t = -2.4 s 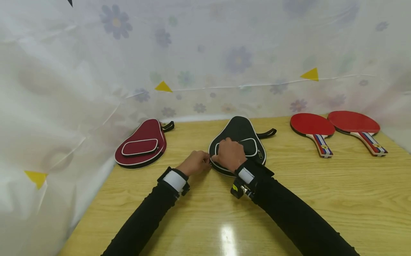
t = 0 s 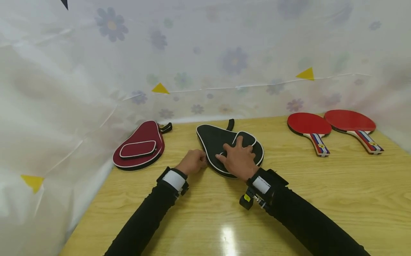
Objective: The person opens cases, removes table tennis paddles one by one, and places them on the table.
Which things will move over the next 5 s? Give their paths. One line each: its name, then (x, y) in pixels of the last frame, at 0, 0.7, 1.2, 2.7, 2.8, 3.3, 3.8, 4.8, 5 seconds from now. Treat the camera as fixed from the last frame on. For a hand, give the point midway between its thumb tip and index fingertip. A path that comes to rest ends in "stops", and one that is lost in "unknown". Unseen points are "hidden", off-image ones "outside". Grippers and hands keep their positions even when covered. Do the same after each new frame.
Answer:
left hand: (206, 166) (206, 165) (206, 165) (198, 165) (198, 166) (196, 166) (196, 166) (199, 169) (201, 171)
right hand: (224, 152) (233, 158) (239, 158) (250, 144) (251, 146) (252, 142) (253, 140) (258, 138) (260, 137)

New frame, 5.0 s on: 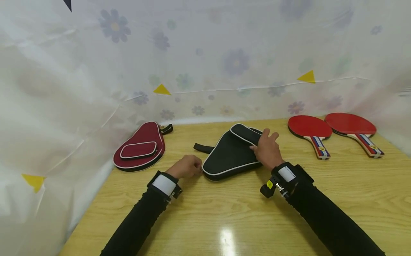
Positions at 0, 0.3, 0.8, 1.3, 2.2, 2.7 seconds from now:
left hand: (202, 173) (211, 179) (220, 182) (221, 183) (221, 177) (225, 177)
right hand: (261, 139) (250, 147) (233, 155) (233, 156) (233, 157) (242, 150)

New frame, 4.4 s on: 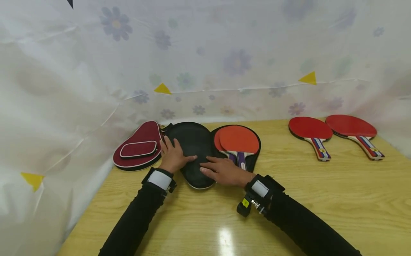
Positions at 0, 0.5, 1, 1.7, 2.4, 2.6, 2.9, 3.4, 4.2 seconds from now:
orange-red paddle with purple handle: (240, 144) (240, 144) (240, 144) (240, 144) (242, 144) (241, 144) (241, 145) (240, 140) (263, 139)

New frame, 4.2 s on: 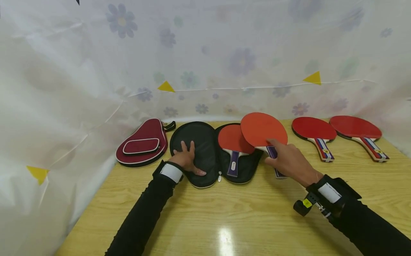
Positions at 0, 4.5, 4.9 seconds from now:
orange-red paddle with purple handle: (266, 138) (376, 183) (376, 183)

